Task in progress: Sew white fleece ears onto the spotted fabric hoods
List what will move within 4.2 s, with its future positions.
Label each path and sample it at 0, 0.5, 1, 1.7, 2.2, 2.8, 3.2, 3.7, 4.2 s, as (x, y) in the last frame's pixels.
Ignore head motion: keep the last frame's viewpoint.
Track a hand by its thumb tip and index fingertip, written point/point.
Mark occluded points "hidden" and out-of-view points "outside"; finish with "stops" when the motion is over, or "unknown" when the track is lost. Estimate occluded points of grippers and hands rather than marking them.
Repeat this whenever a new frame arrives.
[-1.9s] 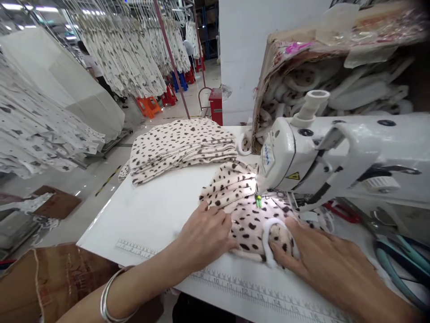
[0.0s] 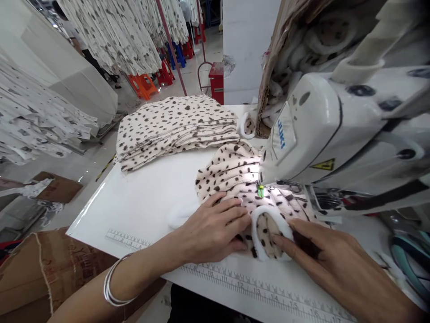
spotted fabric hood: (241, 188) (240, 190) (240, 195) (236, 201) (233, 189) (241, 188) (242, 185) (241, 182) (241, 175)
white-rimmed fleece ear: (271, 233) (266, 233) (264, 234) (267, 242) (263, 241) (261, 238) (260, 236) (262, 218) (263, 212)
left hand: (253, 245)/(254, 221) (229, 235)/(230, 236) (220, 243)/(223, 210) (214, 242)/(221, 210) (245, 225)/(244, 225) (255, 215)/(248, 221) (256, 214)/(252, 216) (261, 223)/(263, 213) (255, 218)/(258, 215)
right hand: (276, 236)/(287, 244) (274, 237)/(267, 219) (272, 241)/(258, 227) (272, 241)/(260, 216) (265, 238)/(255, 215) (266, 235)/(262, 217) (267, 248)/(256, 223) (273, 233)/(263, 209) (277, 232)/(265, 206)

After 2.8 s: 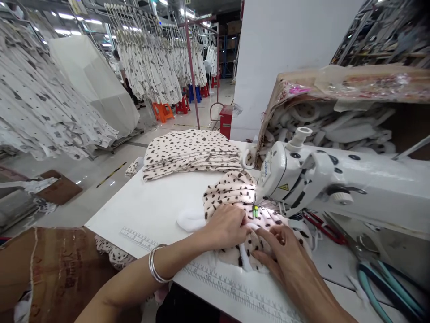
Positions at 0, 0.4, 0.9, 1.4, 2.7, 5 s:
spotted fabric hood: (241, 205) (242, 202) (241, 199) (242, 194) (239, 193) (235, 185)
white-rimmed fleece ear: (254, 248) (253, 245) (255, 229) (256, 225) (256, 218) hidden
left hand: (250, 227)/(244, 231) (251, 226)/(248, 227) (254, 233)/(256, 225) (250, 229)/(253, 228) (248, 214)/(251, 215) (231, 210)/(234, 198)
right hand: (258, 246)/(256, 231) (258, 257)/(251, 234) (263, 244)/(257, 223) (266, 242)/(258, 220) (275, 230)/(259, 219) unknown

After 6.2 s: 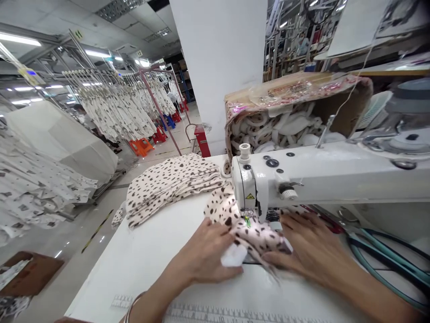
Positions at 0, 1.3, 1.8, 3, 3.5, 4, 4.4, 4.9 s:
spotted fabric hood: (243, 224) (252, 235) (255, 236) (256, 233) (247, 233) stops
white-rimmed fleece ear: (232, 255) (243, 247) (243, 246) stops
left hand: (238, 269)/(235, 247) (242, 241)/(243, 238) (239, 241)/(246, 238) (250, 249)/(243, 230) (251, 252)/(245, 234) (252, 251)/(244, 230) (252, 251)/(243, 234) (250, 252)/(249, 238)
right hand: (266, 245)/(273, 225) (275, 267)/(267, 223) (287, 223)/(289, 228) (282, 280)/(269, 236) (270, 252)/(260, 236) (275, 238)/(271, 235) (279, 232)/(276, 232) (279, 233)/(276, 228)

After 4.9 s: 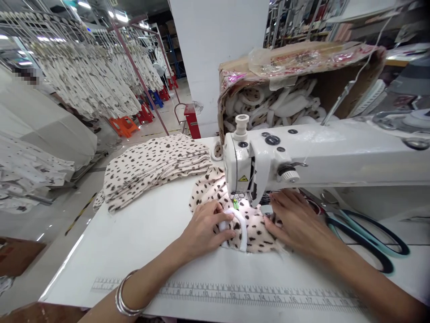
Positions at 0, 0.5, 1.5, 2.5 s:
spotted fabric hood: (236, 215) (220, 203) (217, 195) (217, 188)
white-rimmed fleece ear: (232, 229) (237, 231) (237, 223) (236, 209)
left hand: (235, 234)/(235, 221) (239, 233)/(239, 226) (233, 219)/(237, 212) (222, 218)/(237, 215)
right hand: (265, 216)/(262, 211) (247, 247)/(237, 225) (247, 230)/(240, 212) (249, 223)/(238, 213)

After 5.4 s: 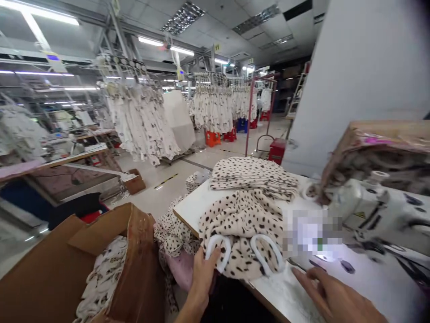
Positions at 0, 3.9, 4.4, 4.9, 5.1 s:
spotted fabric hood: (254, 173) (254, 173) (254, 173) (252, 231) (243, 228)

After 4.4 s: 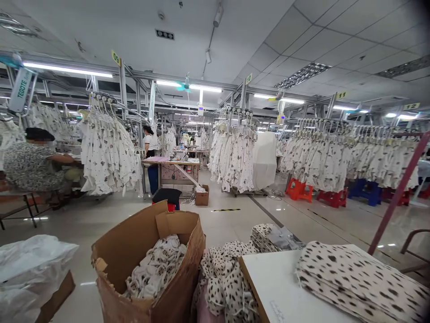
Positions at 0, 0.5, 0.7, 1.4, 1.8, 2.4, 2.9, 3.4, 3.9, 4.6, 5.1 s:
spotted fabric hood: (359, 280) outside outside outside outside outside outside outside outside outside outside

